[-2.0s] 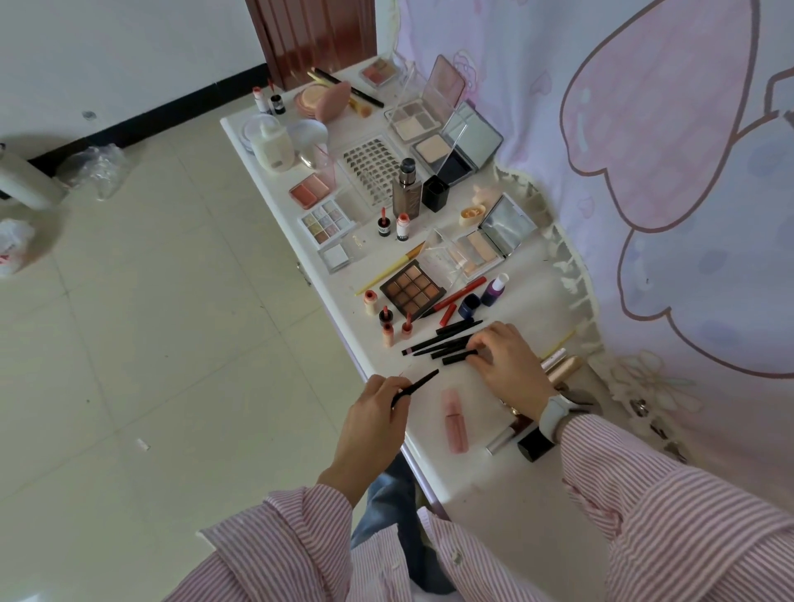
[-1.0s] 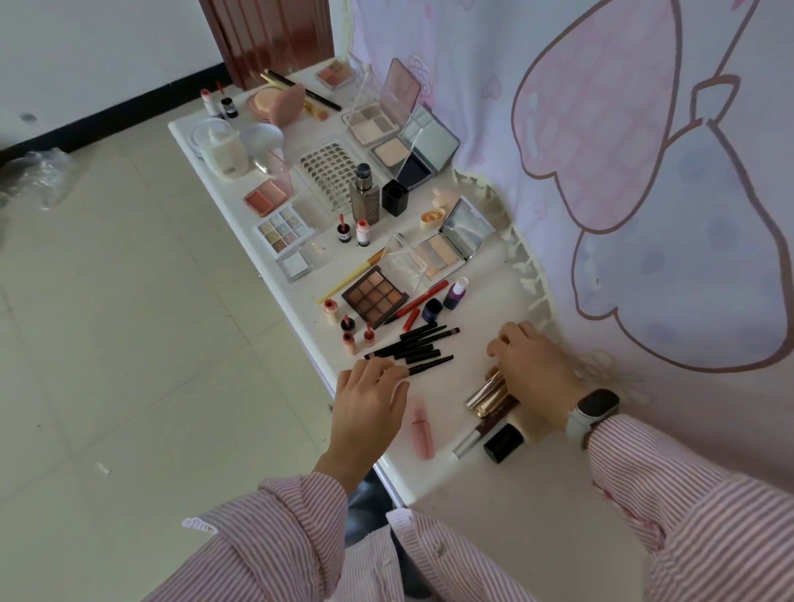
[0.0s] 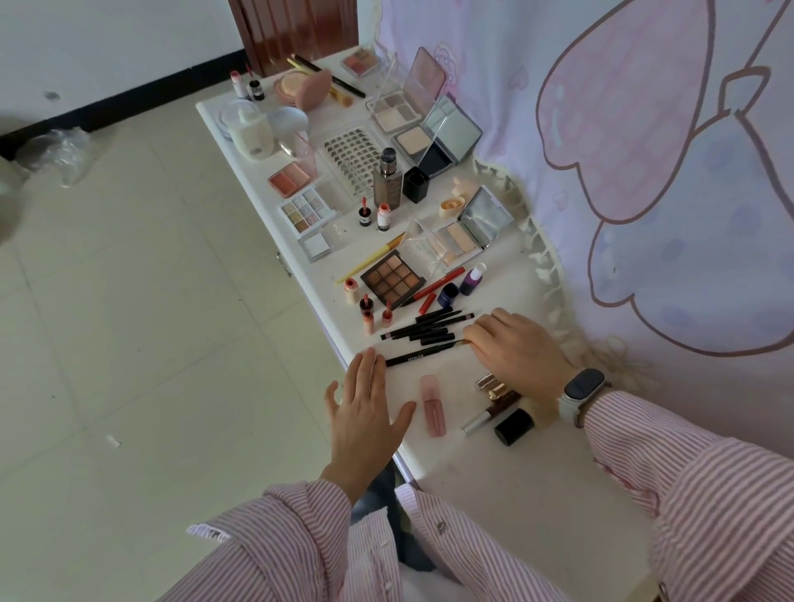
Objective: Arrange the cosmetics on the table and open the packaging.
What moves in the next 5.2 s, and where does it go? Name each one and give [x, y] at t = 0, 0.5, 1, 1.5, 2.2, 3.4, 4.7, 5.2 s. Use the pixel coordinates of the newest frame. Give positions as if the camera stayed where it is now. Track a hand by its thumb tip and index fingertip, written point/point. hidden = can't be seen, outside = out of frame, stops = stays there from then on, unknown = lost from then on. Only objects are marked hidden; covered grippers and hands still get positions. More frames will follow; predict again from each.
pink lip tint bottle: [434, 415] [434, 415] [423, 421] [421, 401] [414, 414] [412, 408] [396, 382] [402, 374]
left hand: [411, 399]/[376, 370] [404, 406]/[379, 374] [384, 397]/[387, 383] [412, 391]/[413, 415] [403, 396]/[407, 426] [401, 388]/[418, 413] [407, 388]/[402, 374] [407, 410]/[379, 369]
right hand: [489, 345]/[479, 342] [431, 375]/[435, 376] [419, 384]/[428, 379] [430, 377]/[426, 398] [424, 383]/[411, 379] [426, 404]/[420, 386] [425, 375]/[424, 366] [474, 372]/[466, 358]

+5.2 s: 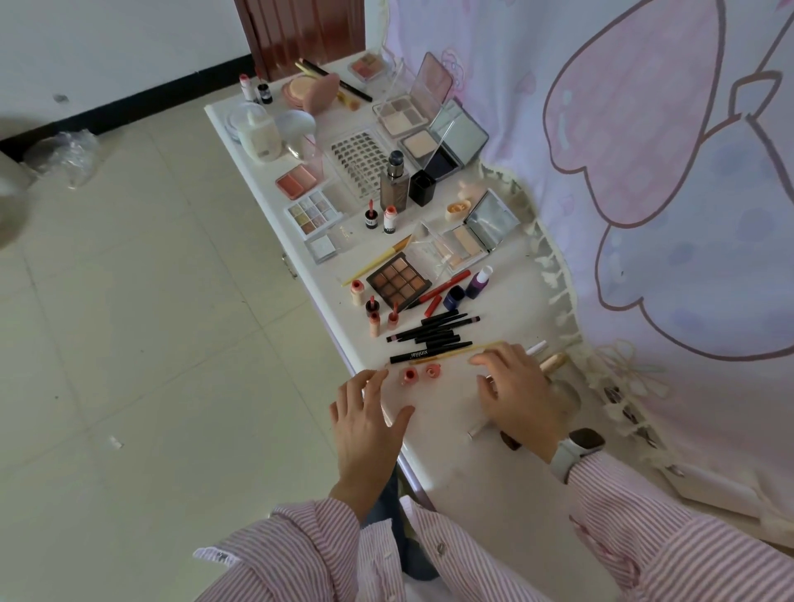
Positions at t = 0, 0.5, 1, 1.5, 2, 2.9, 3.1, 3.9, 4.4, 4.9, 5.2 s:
slim silver mascara tube: [535, 349] [485, 362] [463, 431] [456, 442] [456, 445] [438, 486] [395, 522] [382, 473] [471, 387] [480, 357] [476, 361]
mascara wand with white handle: hidden hidden hidden hidden hidden hidden hidden [578, 382] [518, 339] [497, 348] [498, 349]
left hand: [412, 413]/[385, 371] [412, 413]/[382, 380] [411, 407]/[413, 399] [463, 435]/[443, 445] [465, 430]/[429, 454] [437, 452]/[431, 438] [410, 470]/[414, 444] [387, 432]/[391, 428] [471, 376]/[458, 365] [477, 359]/[463, 348] [475, 370]/[451, 349]
right hand: [480, 375]/[472, 362] [500, 362]/[496, 351] [483, 388]/[476, 400] [459, 396]/[449, 414] [461, 392]/[450, 395] [461, 404]/[451, 422] [444, 426]/[432, 433] [562, 400]/[542, 388] [502, 354]/[500, 349] [488, 352]/[482, 344] [489, 358]/[488, 335]

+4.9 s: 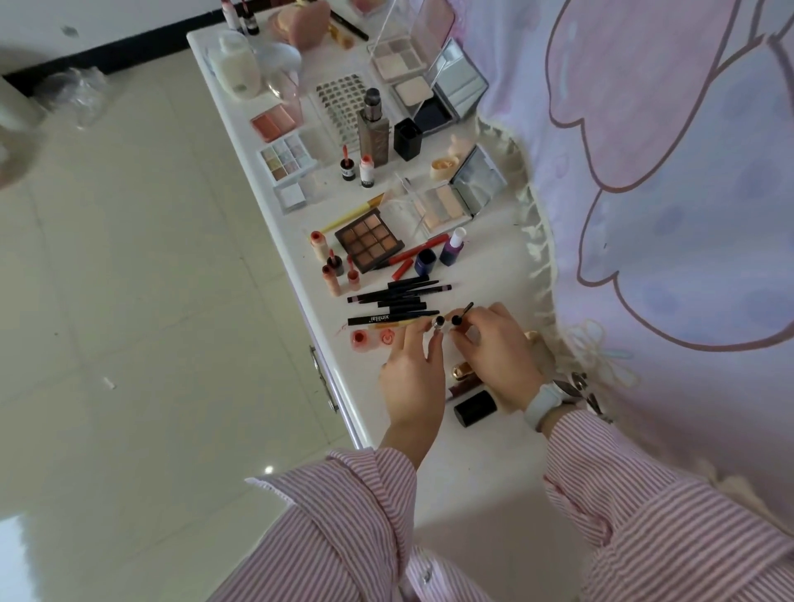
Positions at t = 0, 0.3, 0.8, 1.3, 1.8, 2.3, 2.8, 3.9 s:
beige foundation bottle: [520, 384] [520, 384] [520, 384] [478, 434] [420, 455] [394, 449] [384, 443] [382, 435]
black foundation applicator cap: [475, 408] [475, 408] [475, 408] [506, 394] [458, 438] [430, 436] [436, 425] [434, 416]
left hand: [437, 330]/[425, 317] [433, 340]/[412, 316] [400, 426]/[400, 405] [446, 447]/[426, 400] [453, 454]/[437, 447] [429, 463]/[411, 434] [418, 453]/[400, 423] [413, 454]/[394, 420]
right hand: [452, 324]/[450, 315] [453, 330]/[456, 306] [483, 424]/[475, 396] [481, 403]/[485, 397] [439, 426]/[444, 437] [425, 411]/[429, 427] [433, 422]/[414, 416] [435, 411]/[412, 405]

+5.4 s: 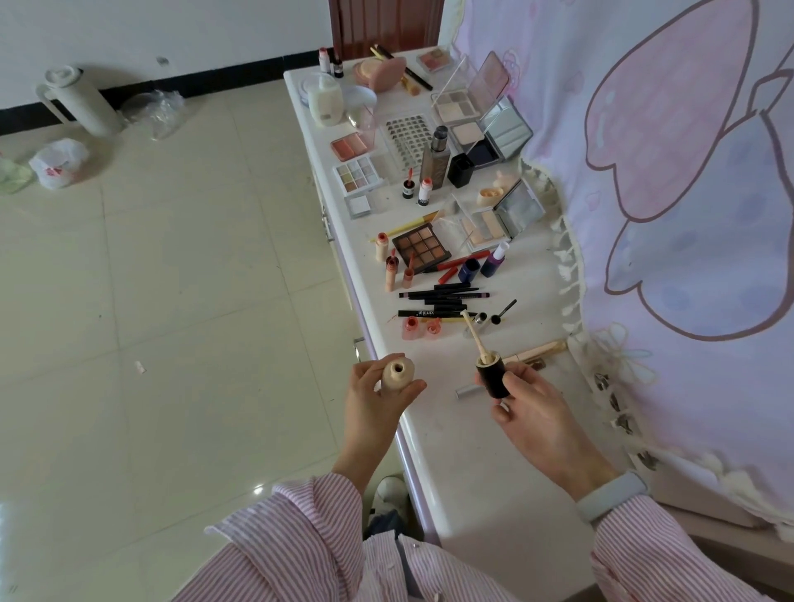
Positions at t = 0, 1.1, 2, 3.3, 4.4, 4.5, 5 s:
beige foundation bottle: [397, 374] [423, 367] [422, 357] stops
black foundation applicator cap: [493, 375] [459, 363] [450, 353] stops
gold mascara tube: [535, 354] [535, 354] [504, 360] [470, 415] [451, 419] stops
left hand: [424, 381]/[406, 355] [430, 387]/[423, 342] [433, 405]/[395, 357] [473, 428]/[457, 414] [460, 421]/[448, 413] [454, 417]/[446, 409] [451, 416]/[445, 405]
right hand: [506, 386]/[499, 373] [450, 374]/[460, 357] [518, 364]/[509, 348] [492, 383]/[483, 396] [475, 387]/[463, 400] [475, 399]/[465, 375] [472, 391]/[472, 412]

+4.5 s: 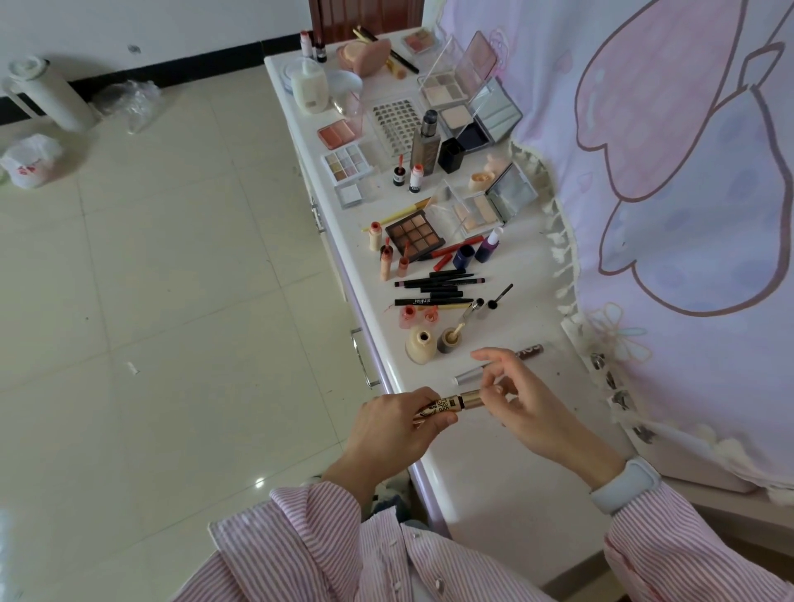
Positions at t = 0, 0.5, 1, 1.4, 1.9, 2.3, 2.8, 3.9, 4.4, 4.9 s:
gold mascara tube: [454, 403] [451, 403] [452, 389] [466, 375] [560, 292] [540, 237] stops
left hand: [456, 403]/[447, 395] [453, 402]/[446, 391] [438, 397]/[442, 398] [448, 393]/[459, 389] [434, 394]/[378, 344] [444, 405]/[380, 336] stops
right hand: [476, 383]/[465, 360] [473, 376]/[473, 397] [514, 354]/[504, 358] [465, 384]/[454, 377] [539, 298]/[541, 289] [526, 244]/[529, 240] [518, 249]/[527, 249] [511, 254]/[522, 254] [507, 257]/[523, 252] [513, 374]/[498, 349]

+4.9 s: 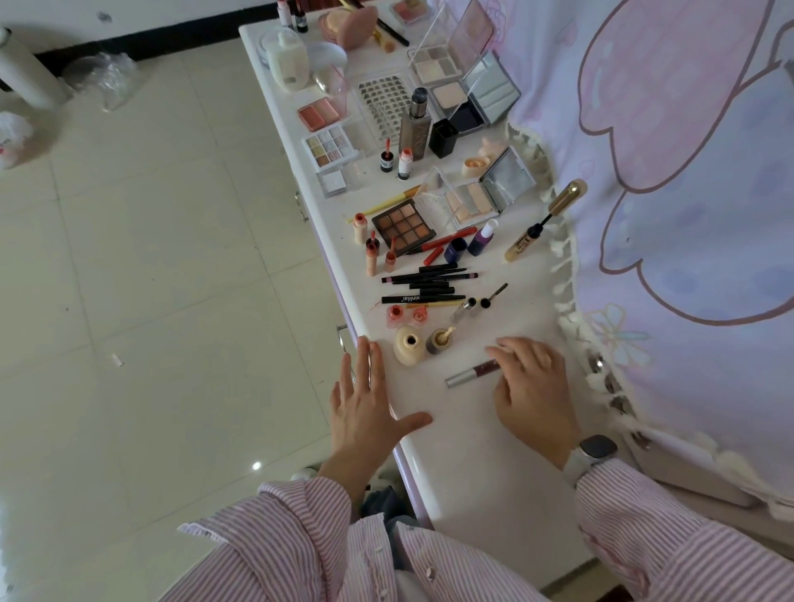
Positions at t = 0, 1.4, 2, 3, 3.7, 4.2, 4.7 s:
brown lip gloss with silver cap: [485, 369] [460, 414] [459, 402] [522, 355] [547, 254] [544, 258] [540, 252]
left hand: [432, 409]/[365, 338] [420, 414]/[420, 432] [416, 405]/[419, 421] [450, 375]/[459, 368] [417, 398]/[368, 331] stops
right hand: [507, 377]/[491, 350] [507, 376]/[490, 384] [514, 364]/[500, 366] [507, 359]/[498, 358] [532, 263]/[529, 260] [515, 274]/[518, 268] [512, 273]/[517, 271]

